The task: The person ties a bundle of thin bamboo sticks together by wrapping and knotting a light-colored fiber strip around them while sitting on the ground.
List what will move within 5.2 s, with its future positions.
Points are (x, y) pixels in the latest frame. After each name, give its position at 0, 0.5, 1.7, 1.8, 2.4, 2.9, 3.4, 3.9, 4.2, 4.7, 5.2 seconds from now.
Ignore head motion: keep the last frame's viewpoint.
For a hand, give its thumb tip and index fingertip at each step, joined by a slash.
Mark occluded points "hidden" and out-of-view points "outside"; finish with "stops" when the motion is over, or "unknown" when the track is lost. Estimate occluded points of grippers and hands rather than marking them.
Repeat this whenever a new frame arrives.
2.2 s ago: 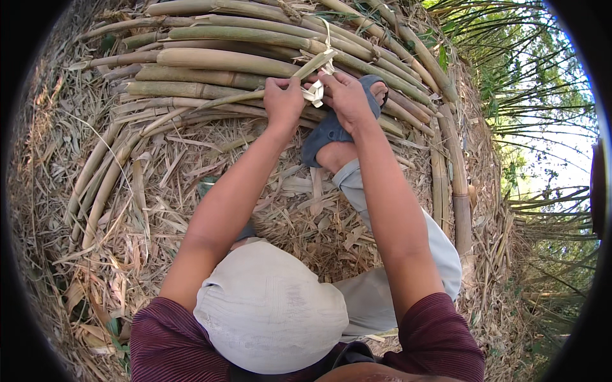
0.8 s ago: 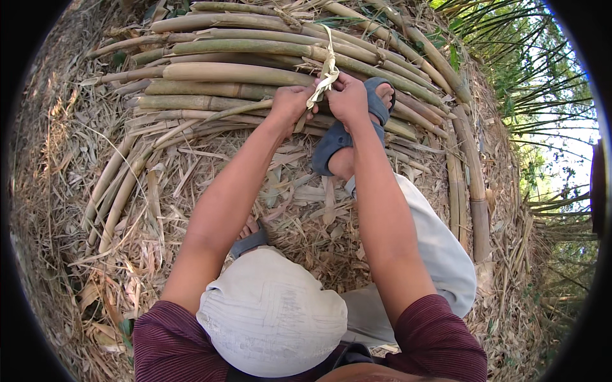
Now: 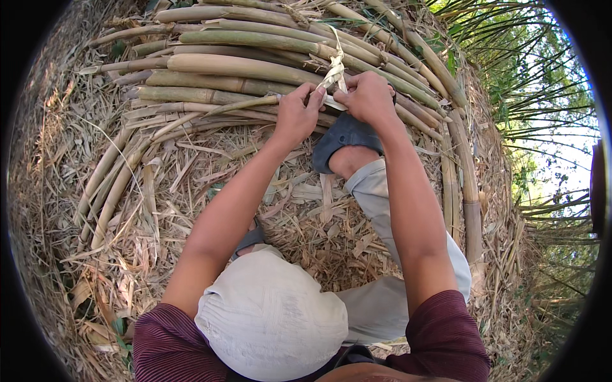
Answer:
light-colored fiber strip: (334, 75) (328, 80) (316, 95) (315, 94) (315, 99) (320, 96) (318, 106) (319, 72) (317, 72) (317, 82) (322, 88)
left hand: (323, 91)/(322, 96) (323, 98)/(332, 99) (314, 119)/(321, 114) (315, 117)/(321, 115) (315, 125)/(318, 136) (312, 127)/(321, 124) (320, 130)/(322, 136) (328, 108)/(311, 109) (321, 107)/(308, 110) (299, 97)/(297, 96) (317, 102)/(316, 106)
right hand: (337, 95)/(344, 91) (342, 103)/(353, 108) (316, 161)/(321, 163) (323, 150)/(339, 142) (322, 133)/(312, 138) (320, 146)/(325, 147) (324, 155)/(323, 154) (324, 129)/(334, 118) (316, 130)/(322, 124) (306, 110)/(297, 123) (324, 116)/(325, 132)

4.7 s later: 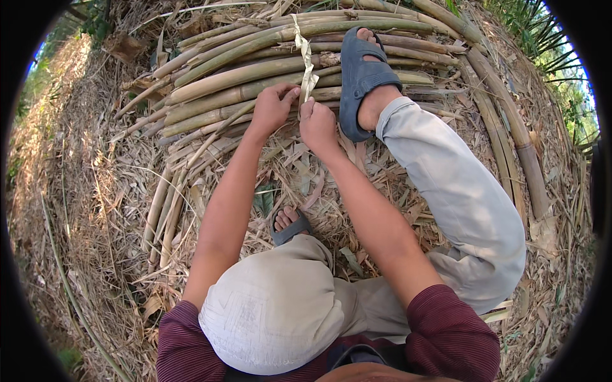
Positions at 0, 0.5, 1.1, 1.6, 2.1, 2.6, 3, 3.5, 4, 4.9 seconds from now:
bundle of thin bamboo sticks: (277, 67) (277, 67) (277, 67) (277, 67) (277, 67) (277, 67) (277, 67) (277, 67) (277, 67) (265, 76)
light-colored fiber strip: (308, 71) (312, 74) (308, 64) (315, 68) (305, 66) (301, 69) (298, 67) (299, 73) (294, 66) (295, 57)
left hand: (297, 90)/(297, 89) (313, 88)/(317, 92) (323, 82)/(314, 87) (311, 82)/(310, 89) (309, 88)/(301, 81) (309, 89)/(297, 81) (307, 88)/(288, 80) (305, 89)/(287, 83) (300, 84)/(286, 79) (251, 60)/(240, 50)
right hand: (307, 99)/(306, 113) (323, 99)/(328, 113) (329, 94)/(331, 79) (326, 91)/(327, 92) (313, 89)/(307, 103) (316, 92)/(318, 87) (314, 90)/(313, 87) (312, 98)/(308, 94) (323, 114)/(321, 90) (275, 58)/(294, 69)

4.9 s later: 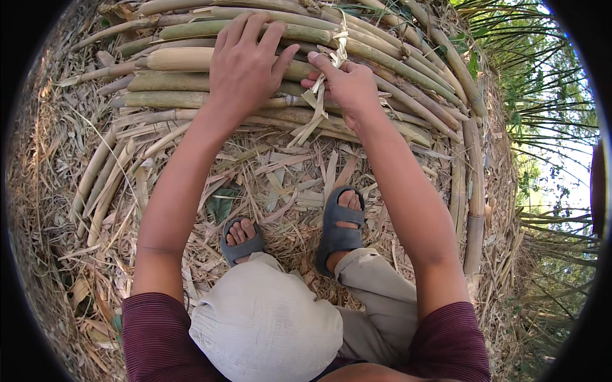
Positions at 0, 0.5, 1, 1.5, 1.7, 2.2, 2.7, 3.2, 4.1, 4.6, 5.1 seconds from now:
bundle of thin bamboo sticks: (285, 67) (285, 61) (246, 101) (262, 116) (276, 121) (310, 127) stops
light-colored fiber strip: (333, 63) (359, 55) (322, 64) (321, 106) (327, 112) (307, 117) (307, 121) (303, 124) (317, 116) (279, 139) (283, 140)
left hand: (287, 43)/(279, 23) (271, 36)/(264, 7) (194, 63)/(189, 40) (283, 158)/(282, 119) (320, 165)/(316, 133) (314, 143)/(307, 139) (316, 144)/(309, 138) (305, 161)/(307, 143) (277, 124)/(258, 144) (285, 192)/(270, 197) (284, 174)/(276, 177)
right hand: (312, 54)/(321, 74) (340, 62)/(342, 79) (304, 43)/(312, 58) (321, 92)/(310, 108) (333, 98)/(318, 109) (323, 186)/(326, 177) (301, 187)/(313, 184) (305, 189)/(315, 183) (332, 200)/(333, 189) (303, 194)/(299, 178) (313, 180)/(320, 174)

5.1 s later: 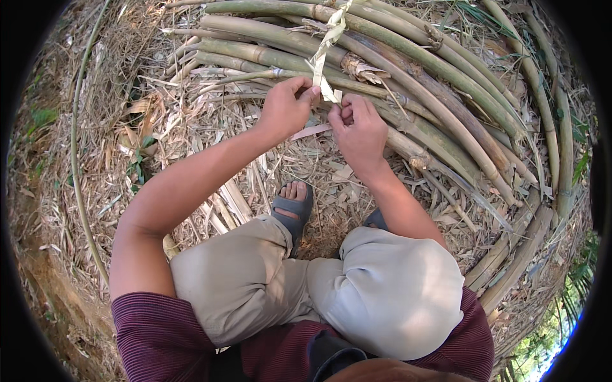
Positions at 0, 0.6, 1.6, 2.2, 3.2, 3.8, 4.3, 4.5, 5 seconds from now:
light-colored fiber strip: (322, 59) (318, 57) (312, 52) (317, 57) (341, 69) (338, 70) (324, 35) (323, 32) (326, 29)
left hand: (316, 91)/(312, 94) (311, 83)/(310, 92) (302, 82)/(308, 87) (307, 88)/(299, 93) (335, 101)/(328, 120) (334, 96)/(330, 83) (312, 82)/(301, 90) (310, 80)/(294, 91) (352, 35)/(343, 30)
right hand: (334, 108)/(342, 106) (343, 110)/(338, 97) (313, 100)/(313, 86) (307, 108)/(327, 90) (342, 82)/(342, 91) (340, 123)/(324, 103) (349, 102)/(357, 91) (395, 69)/(392, 53) (347, 31)/(329, 20)

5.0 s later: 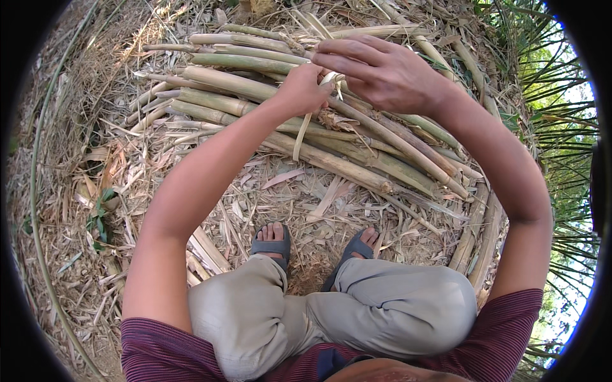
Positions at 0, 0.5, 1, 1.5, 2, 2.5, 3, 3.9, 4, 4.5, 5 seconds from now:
light-colored fiber strip: (323, 81) (336, 78) (335, 77) (336, 60) (341, 65) (324, 39) (317, 35) (320, 46) (315, 47) (346, 66) (381, 69)
left hand: (339, 88)/(329, 83) (324, 91)/(325, 90) (322, 83)/(316, 84) (323, 79)/(331, 86) (337, 69)/(336, 66) (345, 34)/(328, 37) (307, 27)/(290, 29) (319, 39)/(316, 38) (319, 40)/(314, 39) (356, 55)/(361, 68) (382, 85)/(378, 89)
right hand: (356, 85)/(345, 76) (354, 71)/(344, 81) (371, 119)/(377, 118) (367, 55)/(370, 47) (390, 53)/(376, 41) (370, 66)/(370, 49) (322, 59)/(321, 42) (340, 47)/(340, 33) (344, 47)/(346, 33) (364, 60)/(367, 51) (384, 70)/(383, 63)

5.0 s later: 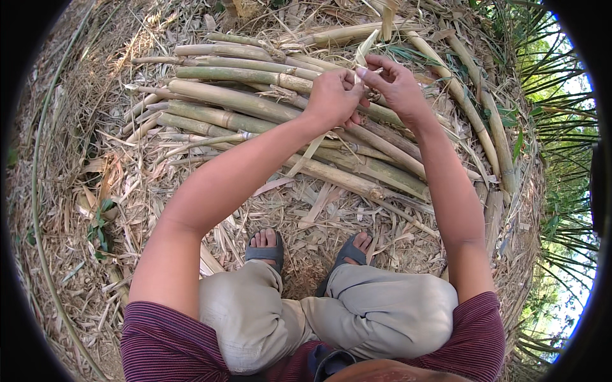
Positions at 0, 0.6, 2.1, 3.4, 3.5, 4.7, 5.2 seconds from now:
light-colored fiber strip: (360, 69) (339, 62) (306, 57) (330, 45) (326, 46) (344, 46) (323, 103)
left hand: (361, 86)/(358, 90) (332, 53)/(346, 67) (308, 43)/(295, 61) (272, 55)/(251, 79) (266, 57)/(250, 79) (317, 50)/(304, 52) outside
right hand: (362, 70)/(363, 62) (349, 58)/(346, 47) (346, 47)/(335, 46) (377, 51)/(362, 43) (370, 55)/(356, 46) (334, 121)/(349, 125) (328, 152)/(347, 153)

